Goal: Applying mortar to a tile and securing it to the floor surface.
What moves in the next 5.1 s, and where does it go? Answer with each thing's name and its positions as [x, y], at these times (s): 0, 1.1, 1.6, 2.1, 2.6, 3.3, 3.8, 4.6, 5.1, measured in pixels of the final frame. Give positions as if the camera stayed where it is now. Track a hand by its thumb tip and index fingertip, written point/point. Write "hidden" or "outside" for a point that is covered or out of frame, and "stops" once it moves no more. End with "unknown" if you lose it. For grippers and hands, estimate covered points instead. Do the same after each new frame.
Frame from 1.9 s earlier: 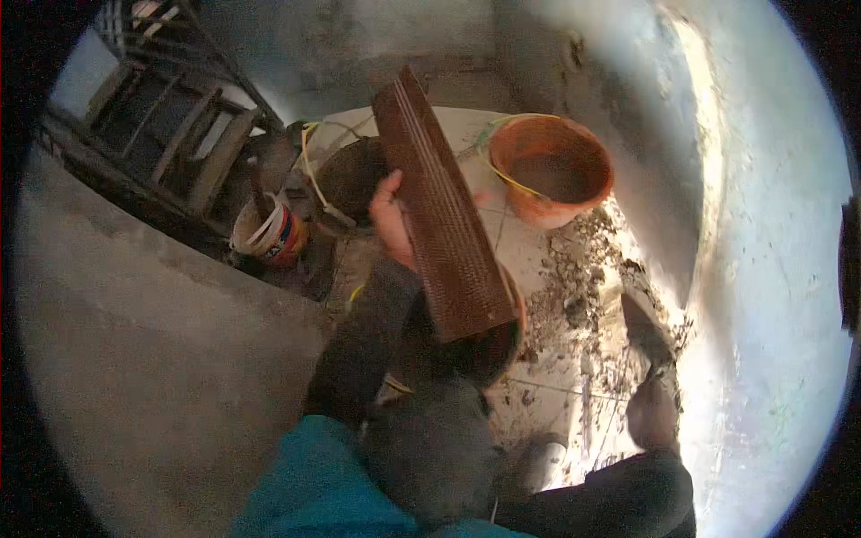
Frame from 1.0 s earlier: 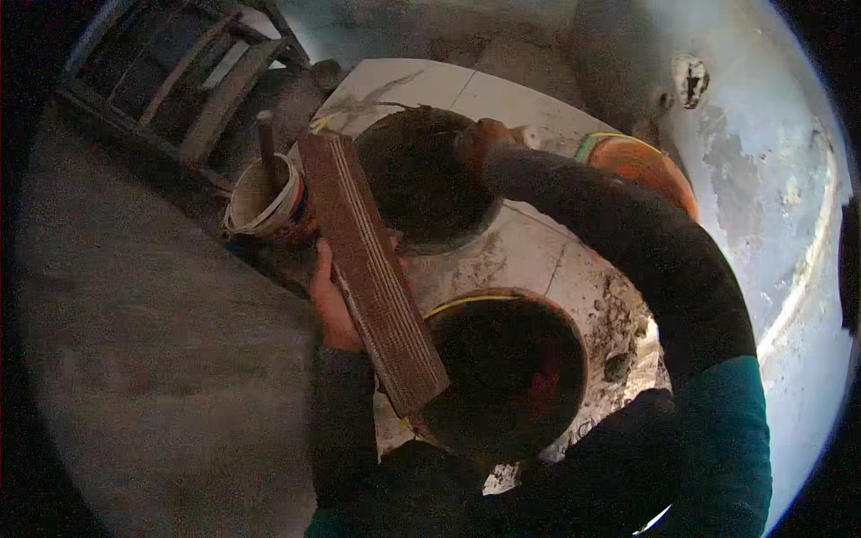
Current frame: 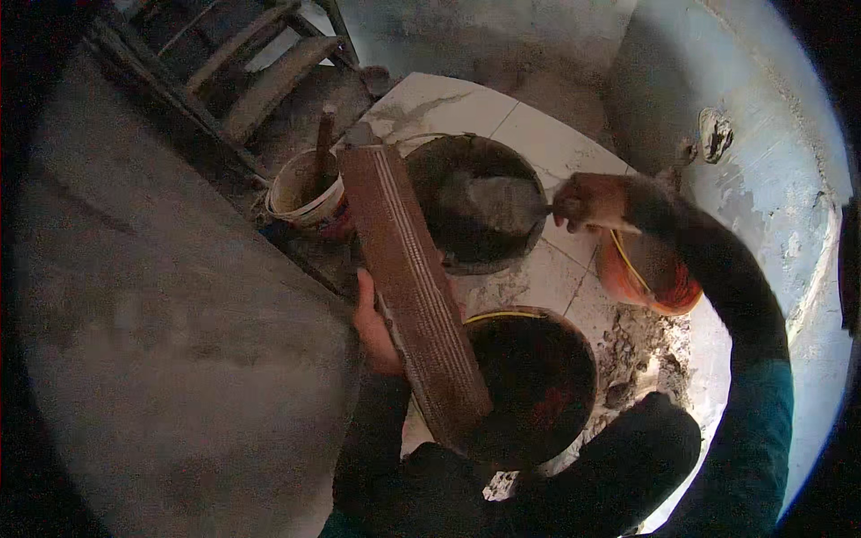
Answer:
long tile strip with brown ribbed back: [414, 289] [463, 323] [428, 306] [431, 308] [432, 316] [483, 330] [478, 338] [458, 314] [467, 319]
pointed metal trowel: [500, 203] [532, 201] [517, 215] [503, 228] [491, 239] [530, 195] [530, 209] [554, 254] [531, 229]
left hand: [366, 270]/[422, 256] [434, 334]/[491, 288] [399, 306]/[436, 270] [404, 310]/[449, 284] [408, 317]/[449, 286] [453, 341]/[509, 297] [449, 343]/[500, 294] [424, 327]/[465, 307] [444, 326]/[467, 296]
right hand: [573, 232]/[574, 235] [602, 248]/[586, 217] [541, 203]/[533, 187] [493, 209]/[498, 202] [556, 225]/[554, 219] [584, 265]/[577, 227] [594, 274]/[585, 239] [595, 302]/[595, 280] [614, 293]/[595, 256]

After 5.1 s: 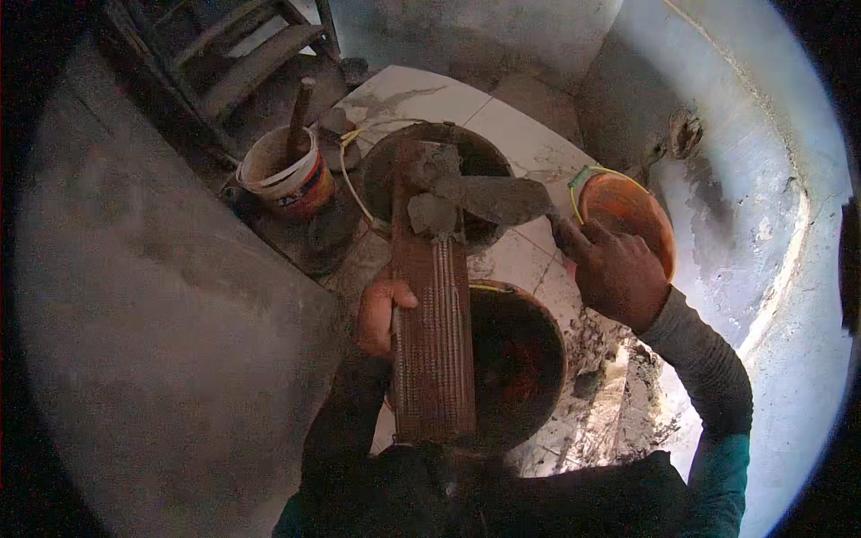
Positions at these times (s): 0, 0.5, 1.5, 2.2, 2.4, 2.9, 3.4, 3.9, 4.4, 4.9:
long tile strip with brown ribbed back: [430, 289] [425, 279] [421, 279] [397, 248] [398, 254] [403, 250] [401, 254] [402, 259] [430, 287] [386, 257]
pointed metal trowel: [498, 199] [487, 235] [483, 165] [466, 194] [462, 202] [452, 219] [451, 222] [497, 172] [501, 263] [456, 179]
left hand: [406, 295]/[431, 267] [395, 287]/[426, 267] [388, 318]/[414, 295] [374, 272]/[396, 245] [375, 271]/[394, 250] [383, 272]/[400, 244] [376, 268]/[394, 245] [368, 274]/[396, 254] [381, 283]/[420, 262] [349, 262]/[385, 257]
right hand: [582, 264]/[562, 226] [554, 302]/[546, 263] [556, 228]/[537, 194] [483, 199]/[485, 188] [474, 223]/[476, 212] [523, 232]/[523, 226] [507, 228]/[510, 220] [568, 247]/[560, 225] [558, 302]/[557, 280] [493, 208]/[487, 200]

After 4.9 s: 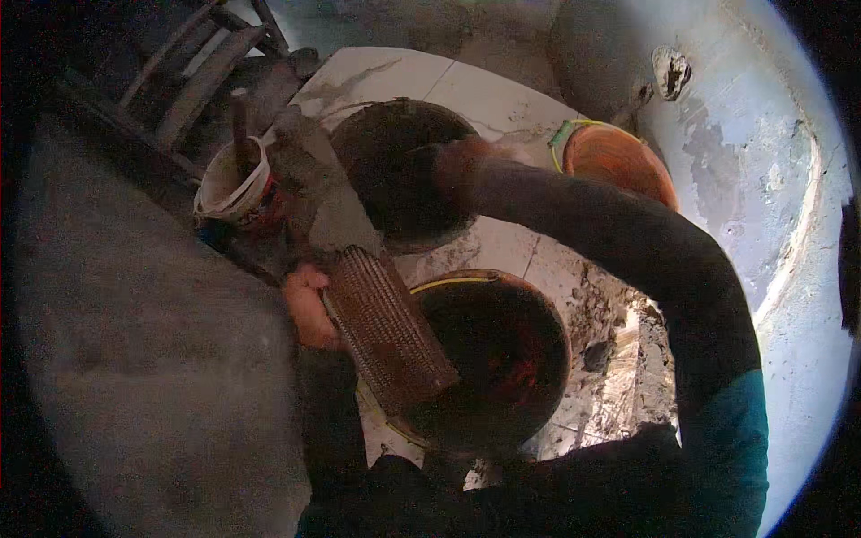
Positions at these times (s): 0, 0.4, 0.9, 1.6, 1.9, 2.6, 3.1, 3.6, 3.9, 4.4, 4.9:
long tile strip with brown ribbed back: [354, 262] [352, 257] [344, 264] [403, 274] [357, 261] [364, 262] [360, 263] [372, 266] [404, 275] [391, 284] [392, 276]
pointed metal trowel: [420, 159] [416, 171] [411, 189] [490, 279] [457, 137] [439, 176] [427, 204] [456, 167] [471, 228] [522, 308] [553, 290]
left hand: [316, 276]/[353, 262] [314, 276]/[345, 257] [310, 282]/[328, 274] [325, 231]/[352, 216] [291, 232]/[325, 216] [310, 233]/[344, 213] [298, 235]/[333, 218] [298, 235]/[331, 212] [328, 225]/[364, 207] [306, 220]/[352, 201] [307, 214]/[353, 195]
right hand: [467, 183]/[459, 175] [448, 198]/[443, 193] [492, 208]/[493, 203] [566, 306]/[554, 274] [554, 192]/[536, 159] [470, 202]/[461, 192] [504, 203]/[503, 192] [560, 235]/[544, 230] [524, 333]/[512, 306] [581, 323]/[572, 296] [608, 310]/[605, 283]

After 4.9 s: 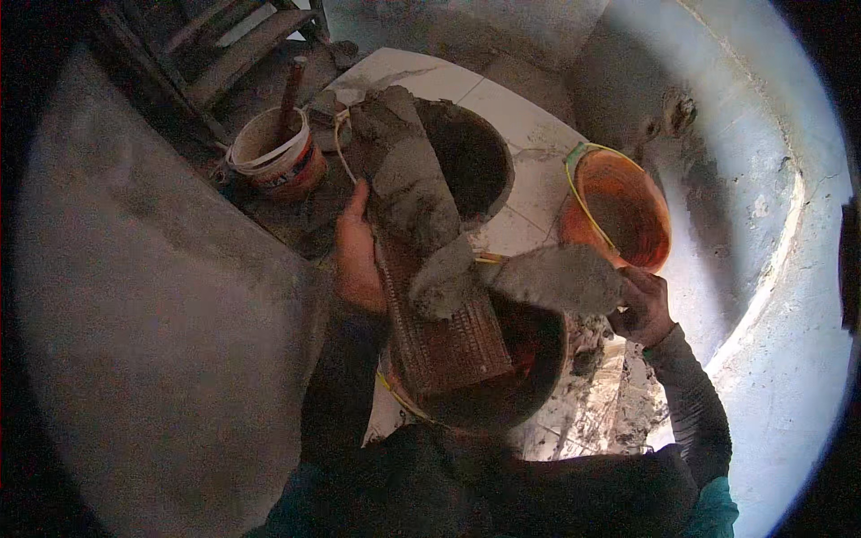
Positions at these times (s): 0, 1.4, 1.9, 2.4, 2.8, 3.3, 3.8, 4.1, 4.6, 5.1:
long tile strip with brown ribbed back: [422, 242] [372, 228] [378, 227] [380, 226] [429, 237] [415, 223] [420, 230] [455, 240] [400, 224] [380, 239]
pointed metal trowel: [558, 280] hidden hidden [484, 153] [502, 302] [575, 311] [567, 331] [507, 290] [473, 166] [484, 182]
black mortar bucket: [455, 164] [455, 164] [455, 164] [455, 164] [455, 164] [455, 164] [455, 164] [455, 164] [455, 164] [448, 194]
left hand: [359, 172]/[399, 167] [329, 193]/[356, 193] [331, 199]/[353, 203] [324, 192]/[356, 188] [373, 165]/[412, 168] [356, 155]/[389, 147] [355, 162]/[389, 154] [395, 170]/[426, 170] [346, 187]/[383, 176] [327, 212]/[365, 209]
right hand: [605, 303]/[604, 276] [456, 184]/[455, 178] [500, 208]/[493, 202] [560, 196]/[555, 190] [546, 335]/[544, 303] [613, 353]/[618, 325] [611, 353]/[613, 317] [556, 342]/[560, 308] [545, 223]/[534, 191] [510, 206]/[514, 197]

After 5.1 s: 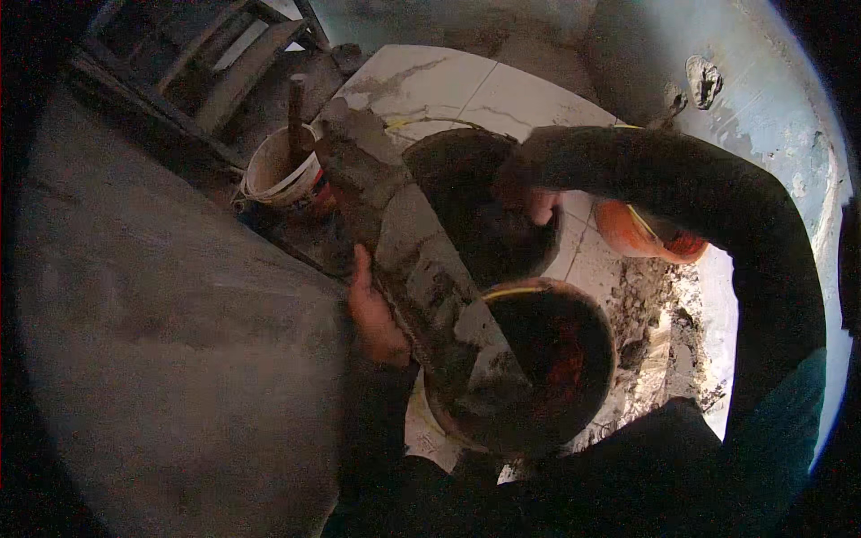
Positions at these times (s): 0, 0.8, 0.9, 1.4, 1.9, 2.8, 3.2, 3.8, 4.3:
long tile strip with brown ribbed back: [414, 262] [424, 273] [427, 275] [452, 281] [484, 279] [419, 288] [416, 282] [454, 284] [432, 276]
pointed metal trowel: [517, 185] [540, 219] [569, 227] [560, 295] [500, 170] [498, 229] [496, 250] [535, 102] [548, 168]
left hand: [354, 243]/[394, 230] [340, 242]/[386, 220] [349, 242]/[398, 219] [375, 243]/[406, 230] [415, 245]/[452, 234] [357, 270]/[389, 263] [353, 274]/[383, 266] [388, 269]/[411, 259] [368, 258]/[393, 249]
right hand: [546, 206]/[550, 195] [632, 280]/[617, 259] [630, 312]/[618, 286] [631, 316]/[625, 285] [573, 231]/[569, 197] [483, 236]/[481, 229] [550, 248]/[542, 237] [590, 215]/[585, 183] [608, 225]/[602, 187]

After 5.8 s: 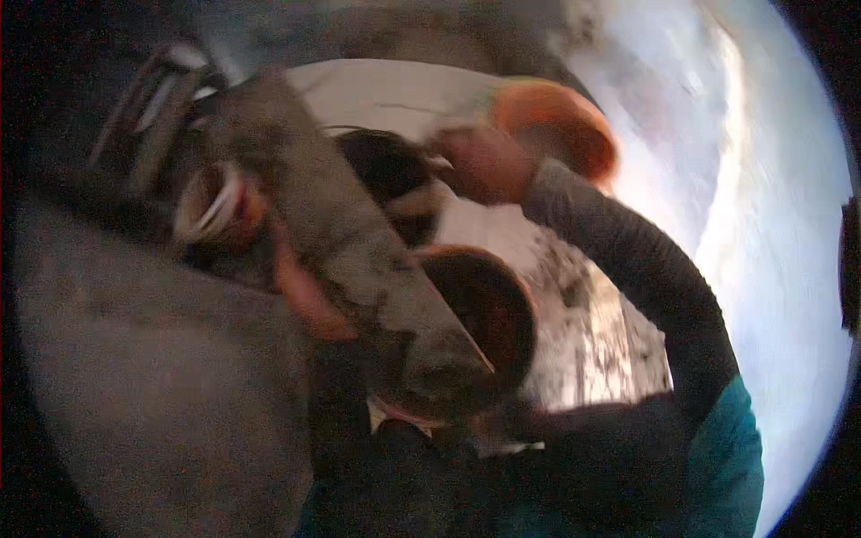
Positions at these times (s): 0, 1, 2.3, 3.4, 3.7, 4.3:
long tile strip with brown ribbed back: [343, 235] [651, 346] [629, 370] stops
left hand: [281, 210]/[313, 194] [644, 303]/[643, 293] [633, 360]/[626, 354] [629, 391]/[628, 346] [637, 395]/[632, 349] [636, 389]/[630, 343]
right hand: [446, 177]/[449, 164] [639, 428]/[629, 417] [629, 435]/[626, 429] [641, 434]/[632, 429] [578, 483]/[593, 473] [627, 500]/[633, 502]

